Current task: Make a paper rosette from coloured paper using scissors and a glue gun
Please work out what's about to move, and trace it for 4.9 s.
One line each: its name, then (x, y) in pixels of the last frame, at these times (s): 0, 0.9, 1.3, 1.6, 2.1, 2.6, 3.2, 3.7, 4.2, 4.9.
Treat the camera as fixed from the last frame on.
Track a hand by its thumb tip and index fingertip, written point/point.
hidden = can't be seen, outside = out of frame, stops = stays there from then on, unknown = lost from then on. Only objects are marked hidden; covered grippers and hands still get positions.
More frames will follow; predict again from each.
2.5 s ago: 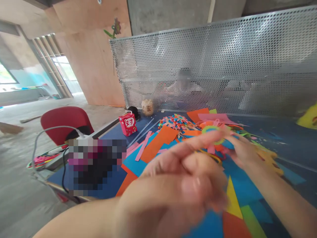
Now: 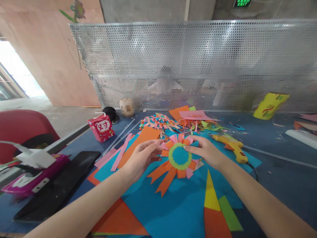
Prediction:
paper rosette with orange tails: (180, 156) (173, 148) (174, 147) (181, 137) (190, 138) (191, 146) (188, 149) stops
short pink paper strip: hidden hidden hidden hidden hidden hidden hidden (145, 162) (150, 157) (151, 154)
left hand: (161, 140)/(165, 142) (165, 149)/(159, 141) (163, 146)/(158, 140) (156, 138)/(157, 140) (161, 148)/(159, 141) (156, 146)/(160, 138) (147, 152)/(149, 143) (154, 156)/(147, 137) (152, 156)/(155, 144) (155, 154)/(156, 141)
right hand: (183, 145)/(184, 145) (182, 157)/(177, 160) (184, 154)/(178, 155) (190, 136)/(192, 131) (194, 131)/(197, 130) (190, 134)/(191, 134) (187, 137)/(188, 137) stops

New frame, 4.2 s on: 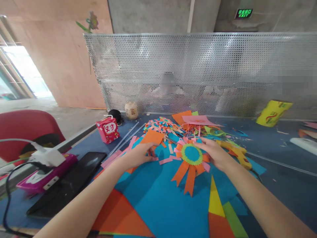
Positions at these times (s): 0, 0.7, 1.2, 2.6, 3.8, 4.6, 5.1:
paper rosette with orange tails: (192, 154) (191, 155) (192, 155) (191, 144) (185, 156) (178, 160) (177, 169)
yellow glue gun: (238, 151) (238, 151) (238, 151) (238, 151) (238, 151) (238, 151) (232, 137)
short pink paper strip: (154, 159) (155, 157) (154, 152) (152, 140) (168, 147) (145, 134) (155, 138)
left hand: (157, 159)/(160, 147) (160, 156)/(160, 144) (158, 153)/(159, 141) (149, 135)/(149, 133) (164, 152)/(170, 154) (148, 132)/(148, 135) (152, 135)/(154, 138)
right hand: (191, 142)/(190, 140) (191, 143)/(190, 141) (191, 143)/(190, 141) (198, 136)/(200, 133) (187, 145)/(188, 141) (194, 156)/(192, 155) unknown

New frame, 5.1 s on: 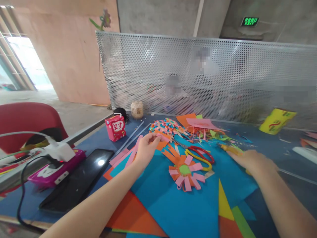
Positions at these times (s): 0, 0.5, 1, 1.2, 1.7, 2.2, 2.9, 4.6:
yellow glue gun: (239, 143) (234, 129) (202, 138) (200, 139) (199, 140) (200, 138) (199, 138) (230, 147)
short pink paper strip: (164, 138) (167, 142) (170, 146) (169, 146) (169, 145) (169, 145) (168, 144) (168, 142)
left hand: (161, 135)/(163, 138) (163, 138)/(163, 141) (166, 140)/(165, 144) (165, 140)/(165, 144) (165, 141)/(164, 143) (164, 140)/(164, 143) (164, 140)/(164, 142) (166, 138)/(164, 141)

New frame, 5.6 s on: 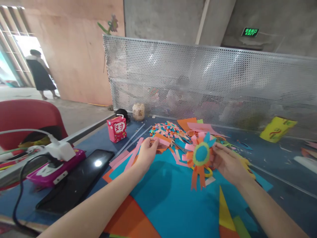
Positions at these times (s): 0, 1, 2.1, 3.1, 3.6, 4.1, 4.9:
paper rosette with orange tails: (201, 154) (191, 151) stops
short pink paper strip: (163, 142) (170, 150) (177, 152) (178, 153) hidden hidden hidden
left hand: (158, 138)/(159, 140) (169, 148)/(167, 151) (175, 151)/(177, 154) (180, 153)/(176, 152) (178, 153)/(176, 151) (178, 153)/(176, 149) (178, 153)/(177, 148)
right hand: (213, 146)/(212, 149) (196, 159)/(196, 156) (195, 159)/(196, 155) (195, 160)/(196, 153) (194, 159)/(196, 153) (193, 159)/(195, 150) (193, 157)/(198, 152)

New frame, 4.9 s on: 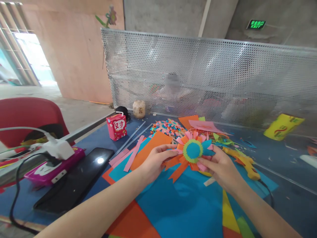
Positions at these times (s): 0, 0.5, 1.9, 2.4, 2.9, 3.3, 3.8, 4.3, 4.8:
paper rosette with orange tails: (193, 151) (192, 165) (188, 163) (188, 154) (184, 152) (184, 152) (183, 154) stops
yellow glue gun: (243, 159) (243, 159) (243, 159) (243, 159) (245, 146) (245, 139) (207, 137) (203, 139) (204, 138)
left hand: (180, 152)/(178, 147) (167, 139)/(172, 146) (179, 150)/(178, 149) (179, 149)/(176, 148) (176, 148)/(173, 147) (177, 148)/(173, 148) (177, 149)/(173, 150) stops
right hand: (196, 156)/(201, 151) (214, 181)/(201, 178) (204, 180)/(193, 177) (203, 167)/(192, 163) unknown

